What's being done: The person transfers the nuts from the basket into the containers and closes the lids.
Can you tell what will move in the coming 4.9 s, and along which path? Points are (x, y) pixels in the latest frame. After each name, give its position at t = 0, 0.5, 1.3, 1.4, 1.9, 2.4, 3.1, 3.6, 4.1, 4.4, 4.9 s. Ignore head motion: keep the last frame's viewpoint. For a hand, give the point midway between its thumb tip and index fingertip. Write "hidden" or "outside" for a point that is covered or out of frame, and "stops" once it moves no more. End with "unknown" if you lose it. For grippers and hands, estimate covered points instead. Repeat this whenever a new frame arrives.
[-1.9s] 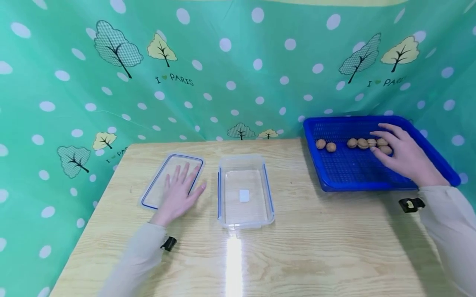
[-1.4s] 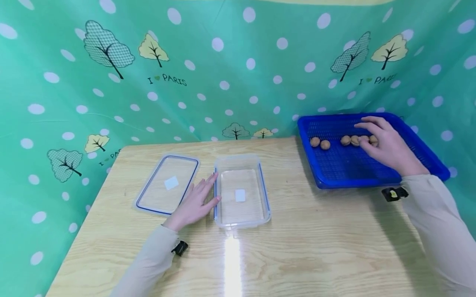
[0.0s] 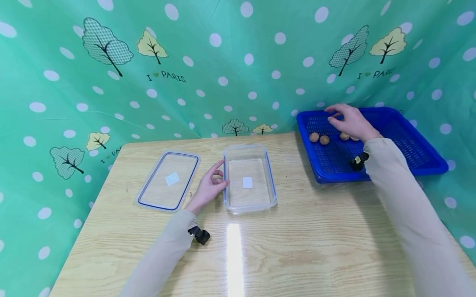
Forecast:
clear plastic container with blue clips: (249, 179) (250, 177) (252, 175) (253, 175) (254, 174) (252, 172) stops
brown walnut: (314, 137) (314, 137) (312, 138) (311, 139) (311, 141) (312, 136) (314, 129) (304, 129) (286, 135) (275, 136) (257, 142)
left hand: (223, 171) (225, 170) (229, 167) (230, 167) (230, 166) (227, 164) (227, 162) (226, 160) stops
right hand: (326, 113) (319, 124) (313, 137) (312, 139) (310, 142) (312, 135) (315, 126) (304, 126) (285, 133) (274, 135) (254, 139)

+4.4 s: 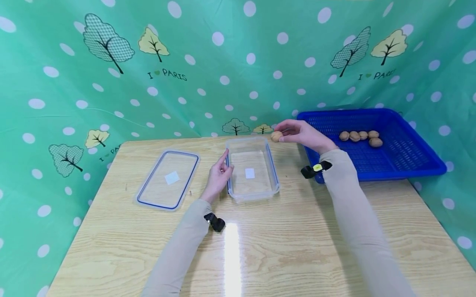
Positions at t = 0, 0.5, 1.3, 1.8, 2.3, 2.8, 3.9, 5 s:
brown walnut: (277, 136) (258, 141) (236, 147) (237, 150) (239, 158) stops
right hand: (275, 134) (255, 139) (234, 146) (234, 149) (239, 147) (237, 143) (269, 139) (304, 128)

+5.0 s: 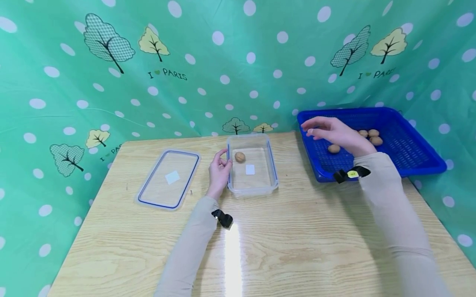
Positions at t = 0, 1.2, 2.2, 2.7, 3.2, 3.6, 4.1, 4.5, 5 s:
brown walnut: (334, 148) (334, 148) (334, 148) (331, 149) (329, 141) (324, 136) (322, 134) (318, 130) (303, 130)
right hand: (304, 127) (325, 124) (331, 142) (331, 149) (330, 140) (323, 134) (321, 132) (316, 128) (301, 127)

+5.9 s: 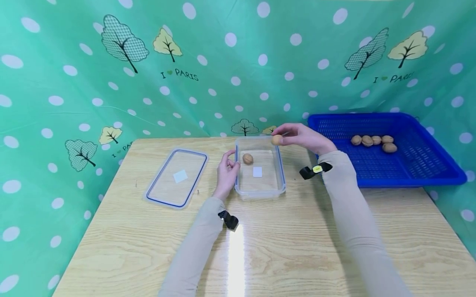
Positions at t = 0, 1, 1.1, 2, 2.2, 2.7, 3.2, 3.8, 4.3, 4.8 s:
brown walnut: (277, 139) (252, 146) (251, 146) (252, 152) stops
right hand: (274, 138) (248, 143) (248, 144) (257, 145) (258, 145) (272, 140) (288, 138) (313, 137) (331, 132) (346, 125)

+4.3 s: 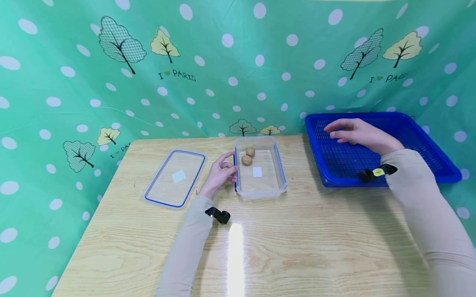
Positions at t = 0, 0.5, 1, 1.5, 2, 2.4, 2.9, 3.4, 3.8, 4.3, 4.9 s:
brown walnut: (352, 140) (352, 140) (352, 140) (352, 140) (352, 140) (349, 140) (334, 147) (333, 141) (332, 138) (331, 135) (328, 134)
right hand: (328, 132) (343, 124) (342, 125) (346, 128) (352, 132) (352, 135) (335, 145) (333, 141) (331, 137) (331, 134) (329, 133)

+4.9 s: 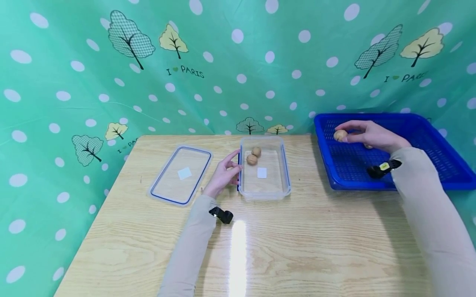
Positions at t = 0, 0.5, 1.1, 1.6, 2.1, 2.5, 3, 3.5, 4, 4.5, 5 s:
brown walnut: (340, 135) (335, 135) (326, 137) (313, 143) (300, 145) (291, 147) (279, 147) (268, 148) (265, 147) (271, 156) (271, 156)
right hand: (340, 134) (334, 134) (323, 136) (309, 141) (297, 144) (288, 145) (275, 146) (264, 147) (260, 146) (263, 145) (270, 145)

